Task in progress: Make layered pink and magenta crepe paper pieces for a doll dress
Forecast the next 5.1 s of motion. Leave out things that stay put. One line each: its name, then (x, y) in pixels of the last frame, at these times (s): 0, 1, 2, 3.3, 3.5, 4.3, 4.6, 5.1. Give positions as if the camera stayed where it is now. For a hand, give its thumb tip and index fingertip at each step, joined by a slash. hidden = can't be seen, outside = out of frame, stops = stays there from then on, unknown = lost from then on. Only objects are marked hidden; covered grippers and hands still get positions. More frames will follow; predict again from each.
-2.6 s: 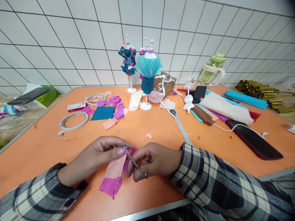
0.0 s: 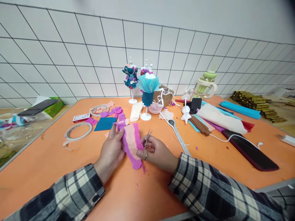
small metal scissors: (146, 145) (147, 146) (146, 144) (140, 173) (141, 174) (140, 170) stops
layered pink and magenta crepe paper: (132, 144) (138, 162) (131, 154) (113, 161) (116, 164) stops
left hand: (124, 131)/(119, 120) (117, 131)/(116, 131) unknown
right hand: (133, 156)/(141, 146) (138, 160)/(142, 151) (136, 162)/(141, 151) (135, 199)/(139, 189) (135, 199)/(138, 186) (134, 192)/(141, 185) (133, 192)/(142, 185) (133, 193)/(139, 186)

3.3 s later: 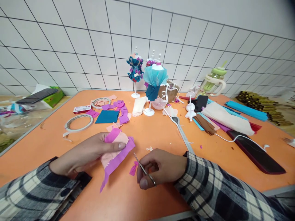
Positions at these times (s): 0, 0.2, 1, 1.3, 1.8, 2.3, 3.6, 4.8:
layered pink and magenta crepe paper: (114, 155) (118, 159) (119, 158) (120, 158) (119, 158) (119, 158) (119, 160) (119, 161)
left hand: (127, 146)/(124, 149) (131, 150)/(127, 157) (131, 149)/(123, 156) (132, 149)/(123, 156) (132, 150)/(123, 157) (132, 150)/(124, 157) (133, 152)/(125, 158) (134, 153)/(125, 160)
right hand: (138, 196)/(141, 185) (138, 196)/(140, 182) (136, 188)/(143, 181) stops

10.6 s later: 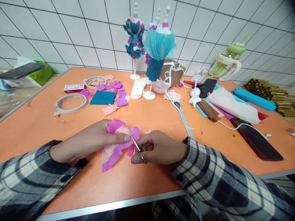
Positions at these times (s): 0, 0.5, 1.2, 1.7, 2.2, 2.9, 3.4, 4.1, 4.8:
left hand: (133, 138)/(122, 145) (133, 133)/(124, 142) (134, 134)/(127, 142) (133, 135)/(126, 143) (134, 136)/(126, 145) (133, 137)/(129, 144) (133, 138)/(126, 145) (134, 136)/(125, 145) (135, 135)/(131, 142)

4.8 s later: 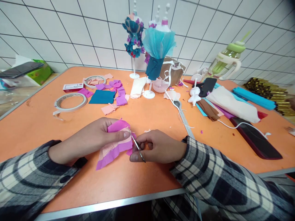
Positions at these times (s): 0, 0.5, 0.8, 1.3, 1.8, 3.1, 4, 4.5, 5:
left hand: (134, 134)/(131, 141) (135, 138)/(124, 144) (134, 136)/(126, 144) (134, 136)/(122, 144) (134, 137)/(123, 144) (132, 131)/(129, 135) (131, 131)/(131, 136) (132, 132)/(135, 134) (130, 132)/(132, 134)

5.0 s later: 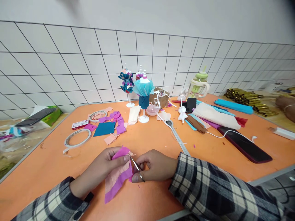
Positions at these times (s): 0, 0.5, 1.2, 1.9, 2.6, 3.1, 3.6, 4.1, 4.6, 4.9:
left hand: (131, 158)/(133, 159) (131, 159)/(132, 162) (133, 161)/(133, 166) (133, 163)/(132, 168) (133, 162)/(130, 168) (133, 162)/(128, 170) (133, 163)/(133, 169) (133, 163)/(126, 170) (133, 162)/(130, 167) (132, 161)/(128, 167)
right hand: (130, 187)/(139, 178) (131, 188)/(139, 180) (130, 190)/(139, 181) (131, 190)/(140, 181) stops

